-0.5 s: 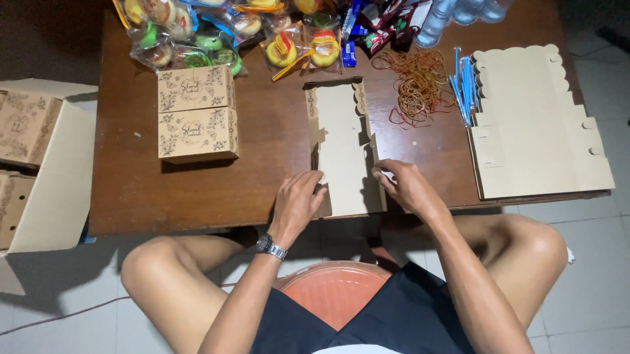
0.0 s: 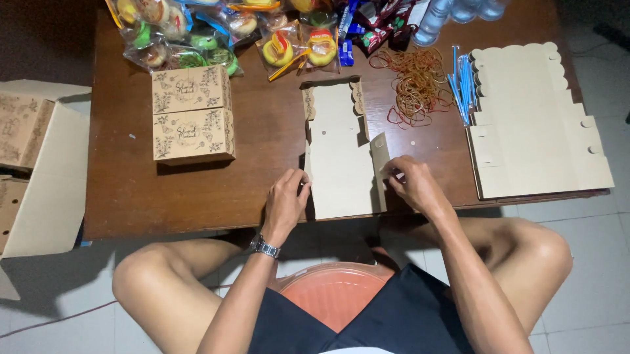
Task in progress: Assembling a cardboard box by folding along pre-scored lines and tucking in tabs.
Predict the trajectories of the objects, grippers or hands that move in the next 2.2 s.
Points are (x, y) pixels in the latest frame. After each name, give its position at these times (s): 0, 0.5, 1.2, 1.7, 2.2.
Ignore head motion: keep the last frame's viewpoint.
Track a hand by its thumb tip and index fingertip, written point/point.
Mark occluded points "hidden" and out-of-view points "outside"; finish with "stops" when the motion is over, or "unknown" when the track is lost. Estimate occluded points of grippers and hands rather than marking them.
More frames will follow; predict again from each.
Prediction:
left hand: (308, 187)/(307, 183) (313, 193)/(305, 180) (326, 210)/(309, 176) (318, 184)/(308, 190) (310, 171)/(295, 183)
right hand: (390, 179)/(385, 171) (385, 183)/(389, 175) (376, 211)/(379, 172) (375, 184)/(381, 174) (373, 170)/(385, 168)

